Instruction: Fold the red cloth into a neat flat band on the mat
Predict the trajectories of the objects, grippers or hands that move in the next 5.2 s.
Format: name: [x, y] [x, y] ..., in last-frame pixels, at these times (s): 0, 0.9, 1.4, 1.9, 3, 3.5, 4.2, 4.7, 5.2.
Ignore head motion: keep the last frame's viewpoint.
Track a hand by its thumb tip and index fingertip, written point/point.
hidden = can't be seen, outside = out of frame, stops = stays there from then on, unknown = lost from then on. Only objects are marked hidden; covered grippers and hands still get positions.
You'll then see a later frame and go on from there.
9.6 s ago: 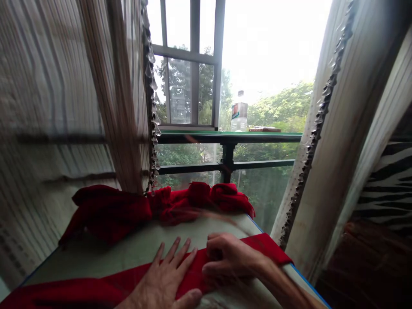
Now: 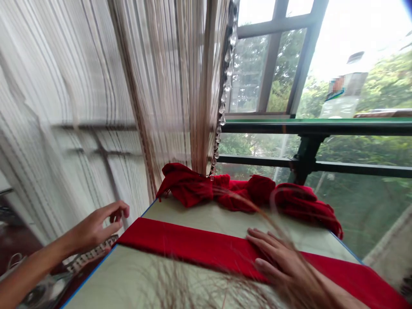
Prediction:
left hand: [124, 222]/[129, 219] [228, 259]/[233, 227] [246, 281]/[249, 229] [229, 267]/[232, 225] [238, 269]/[231, 226] [235, 267]/[233, 229] [234, 255]/[229, 223] [239, 262]/[236, 225] [242, 266]/[237, 228]
right hand: [255, 260]/[245, 237] [253, 269]/[242, 235] [235, 252]/[228, 213] [235, 264]/[228, 225] [233, 268]/[228, 228] [239, 264]/[233, 235] [238, 262]/[231, 230] [239, 260]/[233, 223] [237, 266]/[232, 229]

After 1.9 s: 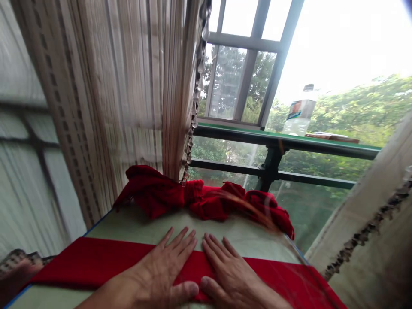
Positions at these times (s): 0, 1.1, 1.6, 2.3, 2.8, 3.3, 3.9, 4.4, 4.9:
left hand: [193, 294]/[200, 241] [201, 301]/[199, 243] [198, 296]/[200, 246] [198, 281]/[197, 239] [203, 289]/[204, 241] [205, 295]/[205, 244] [203, 295]/[203, 245] [200, 293]/[201, 246] [206, 294]/[204, 246]
right hand: [199, 290]/[196, 241] [197, 295]/[196, 245] [205, 285]/[200, 253] [204, 284]/[199, 246] [204, 283]/[201, 239] [202, 291]/[200, 244] stops

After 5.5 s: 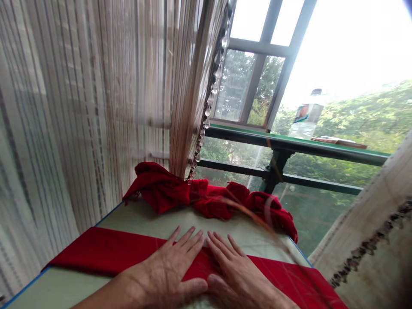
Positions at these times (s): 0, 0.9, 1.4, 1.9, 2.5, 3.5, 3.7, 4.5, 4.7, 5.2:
left hand: [207, 287]/[208, 240] [208, 302]/[205, 241] [207, 279]/[209, 241] [211, 294]/[211, 245] [209, 277]/[207, 237] [192, 245]/[199, 231] [200, 267]/[207, 238] outside/[204, 240] [205, 291]/[202, 235] [213, 297]/[213, 245]
right hand: [207, 282]/[204, 239] [206, 281]/[204, 240] [216, 268]/[212, 243] [213, 270]/[207, 240] [208, 273]/[205, 237] [213, 273]/[207, 243] [214, 269]/[209, 239] [204, 291]/[197, 247] [205, 284]/[201, 243] [210, 270]/[206, 240]

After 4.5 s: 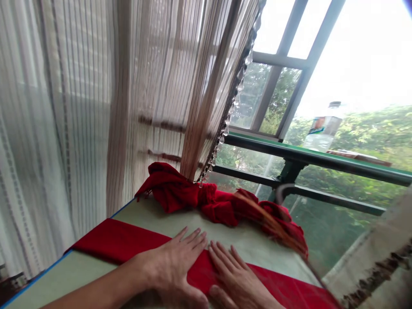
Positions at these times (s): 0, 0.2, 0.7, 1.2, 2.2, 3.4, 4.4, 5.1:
left hand: outside/[211, 243] [212, 293]/[210, 238] [219, 300]/[220, 249] [218, 297]/[216, 248] [209, 307]/[212, 244] [194, 248]/[217, 237] [209, 292]/[214, 247] [208, 294]/[220, 247]
right hand: [208, 294]/[204, 250] [211, 287]/[207, 246] [216, 273]/[213, 244] [214, 288]/[211, 244] [214, 294]/[214, 245] [210, 264]/[207, 239] [213, 281]/[212, 247] [214, 288]/[212, 248]

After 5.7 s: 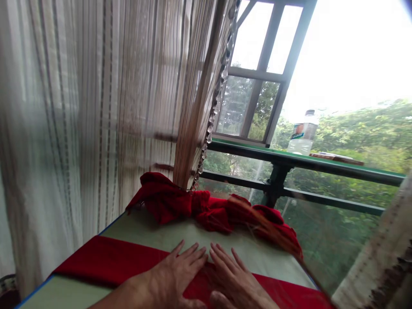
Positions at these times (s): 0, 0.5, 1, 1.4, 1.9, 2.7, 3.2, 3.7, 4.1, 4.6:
left hand: outside/[210, 258] outside/[211, 257] [193, 265]/[207, 251] [184, 265]/[189, 264] [185, 247]/[166, 257] [191, 251]/[171, 260] [188, 264]/[181, 268] [186, 269]/[192, 266] [174, 250]/[176, 252] [159, 256]/[161, 255]
right hand: [210, 300]/[207, 251] [208, 305]/[205, 255] [210, 292]/[205, 251] [219, 272]/[223, 288] unknown

